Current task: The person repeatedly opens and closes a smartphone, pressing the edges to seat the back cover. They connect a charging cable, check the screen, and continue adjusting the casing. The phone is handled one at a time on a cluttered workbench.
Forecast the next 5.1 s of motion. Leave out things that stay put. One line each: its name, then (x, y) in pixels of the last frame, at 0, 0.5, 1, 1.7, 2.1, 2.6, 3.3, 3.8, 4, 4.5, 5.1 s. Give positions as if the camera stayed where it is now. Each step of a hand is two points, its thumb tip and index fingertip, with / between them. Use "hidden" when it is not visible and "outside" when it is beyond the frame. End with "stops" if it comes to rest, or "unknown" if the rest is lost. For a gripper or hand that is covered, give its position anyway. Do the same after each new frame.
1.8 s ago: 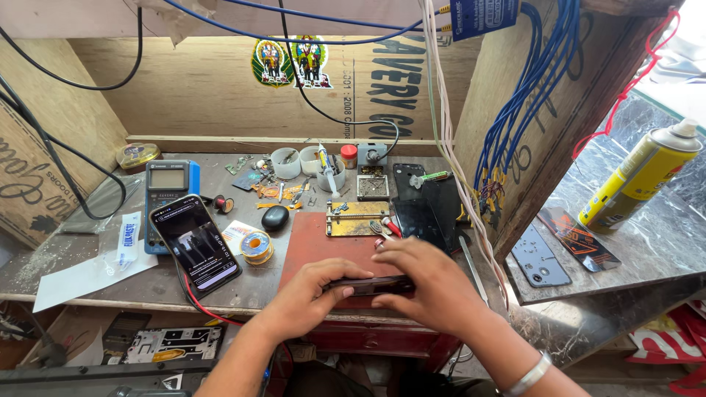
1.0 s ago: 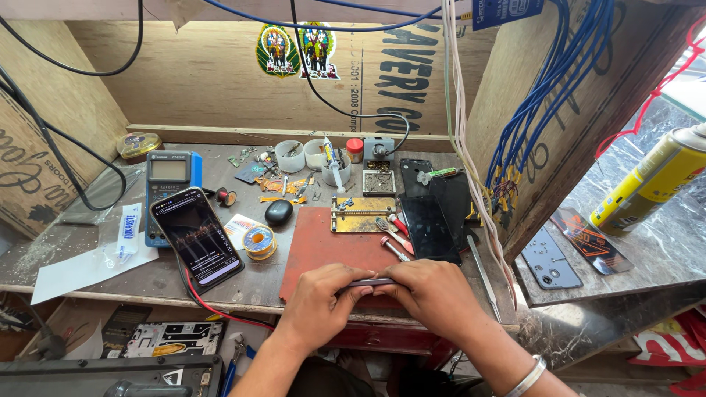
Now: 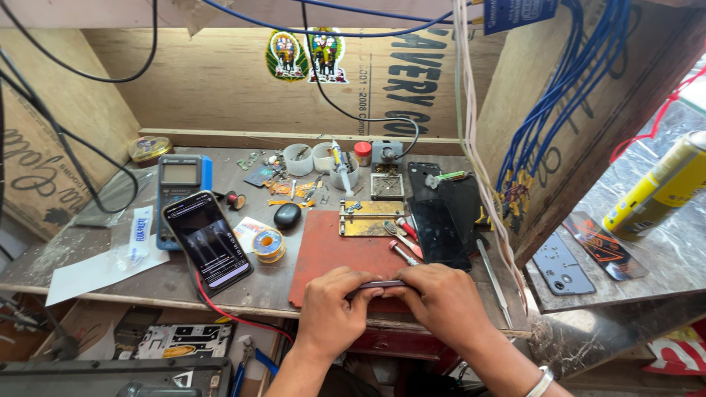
dark smartphone without back cover: (382, 285) (379, 282) (380, 280) (378, 282) (378, 280) (377, 282) (376, 281) (390, 282) (381, 280) (362, 298) (364, 291)
left hand: (375, 286)/(376, 277) (373, 287)/(374, 275) (374, 278)/(378, 264) (374, 280)/(370, 273) (369, 280)/(369, 259) (371, 275)/(360, 273) (371, 274)/(362, 264) (364, 290)/(350, 272) (358, 282)/(344, 255) (348, 282)/(355, 245) (347, 276)/(356, 244)
right hand: (392, 290)/(402, 282) (390, 292)/(394, 278) (387, 281)/(389, 261) (387, 299)/(385, 269) (385, 279)/(400, 274) (384, 279)/(405, 278) (386, 278)/(400, 272) (418, 294)/(422, 264) (423, 300)/(420, 282) (353, 348)/(379, 303) (355, 331)/(378, 297)

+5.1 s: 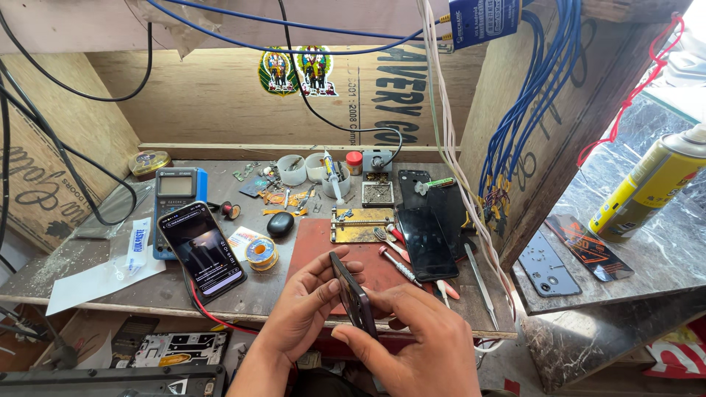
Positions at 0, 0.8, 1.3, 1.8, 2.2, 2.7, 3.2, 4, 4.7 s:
dark smartphone without back cover: (353, 296) (359, 284) (363, 283) (369, 282) (365, 282) (364, 283) (365, 282) (364, 280) (367, 274)
left hand: (338, 282)/(348, 251) (337, 280)/(324, 249) (346, 290)/(327, 264) (362, 288)/(358, 268) (354, 286)/(355, 274) (354, 279)/(352, 266) (354, 274)/(347, 278) (352, 274)/(351, 266) (355, 269)/(330, 246)
right hand: (343, 333)/(366, 300) (378, 308)/(390, 272) (397, 290)/(395, 269) (381, 306)/(370, 261) (367, 292)/(371, 273) (370, 284)/(385, 282) (372, 279)/(390, 280) (369, 278)/(390, 278) (374, 275)/(395, 273)

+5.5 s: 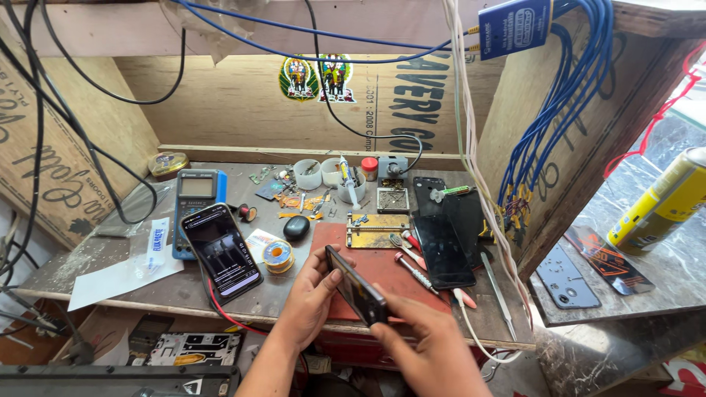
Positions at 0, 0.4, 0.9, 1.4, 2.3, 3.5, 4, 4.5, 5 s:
dark smartphone without back cover: (355, 287) (347, 284) (349, 281) (369, 274) (365, 286) (363, 284) (356, 289) (367, 294) (368, 290)
left hand: (339, 271)/(342, 247) (336, 269)/(346, 250) (336, 266)/(346, 250) (343, 268)/(348, 249) (356, 284)/(358, 267) (355, 281)/(355, 269) (363, 284)/(349, 272) (374, 289)/(361, 276) (376, 289)/(361, 275)
right hand: (376, 331)/(376, 290) (351, 329)/(358, 291) (353, 320)/(359, 290) (391, 280)/(397, 265) (412, 311)/(402, 288) (392, 299)/(403, 261) (409, 296)/(406, 274) (424, 279)/(428, 289) (419, 280)/(425, 256)

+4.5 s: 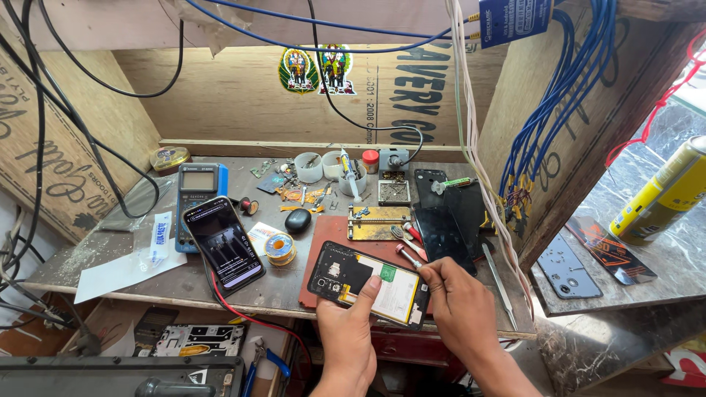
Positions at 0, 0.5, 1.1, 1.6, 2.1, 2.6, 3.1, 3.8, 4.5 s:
left hand: (376, 280)/(362, 268) (378, 280)/(363, 267) (377, 286)/(355, 253) (376, 283)/(359, 276) (370, 278)/(363, 273) (369, 274)/(357, 279) (368, 272)/(356, 277) (365, 282)/(361, 270) (367, 278)/(357, 269)
right hand: (426, 270)/(429, 281) (421, 271)/(426, 247) (395, 283)/(401, 274) (382, 289)/(384, 272) (382, 283)/(391, 277) (389, 279)/(396, 278) (388, 275)/(397, 275) (391, 282)/(393, 260) (389, 280)/(395, 274)

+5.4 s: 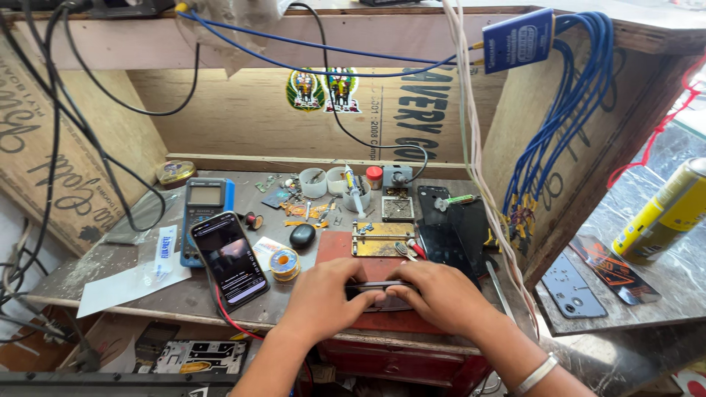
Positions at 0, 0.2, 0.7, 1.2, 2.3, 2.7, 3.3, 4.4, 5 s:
dark smartphone without back cover: (379, 296) (387, 297) (388, 299) (386, 299) (375, 294) (358, 294) stops
left hand: (380, 298)/(356, 289) (385, 289)/(369, 282) (378, 291)/(364, 295) (379, 292)/(367, 288) (367, 280)/(353, 248) (345, 277)/(348, 253) stops
right hand: (394, 291)/(397, 280) (394, 291)/(394, 278) (396, 296)/(410, 297) (395, 295)/(408, 297) (397, 316)/(388, 302) (365, 309)/(366, 285) stops

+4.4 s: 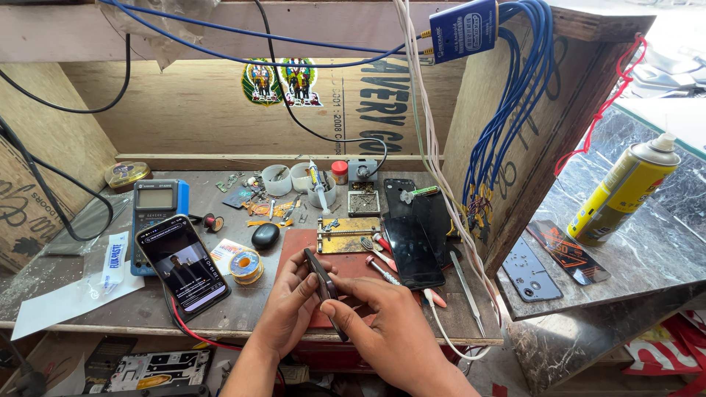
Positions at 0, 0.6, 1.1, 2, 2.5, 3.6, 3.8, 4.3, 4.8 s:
dark smartphone without back cover: (325, 290) (324, 290) (324, 283) (357, 298) (372, 303) (348, 276) (348, 276) (351, 272) (344, 278)
left hand: (312, 276)/(316, 250) (312, 273)/(316, 249) (314, 276)/(316, 250) (322, 279)/(310, 257) (336, 289)/(330, 268) (341, 282)/(333, 254) unknown
right hand: (329, 308)/(331, 282) (326, 306)/(332, 279) (322, 321)/(330, 287) (391, 356)/(388, 313) (409, 333)/(414, 301) (352, 304)/(360, 269) (352, 304)/(360, 272) (358, 311)/(365, 282) (339, 336)/(349, 297)

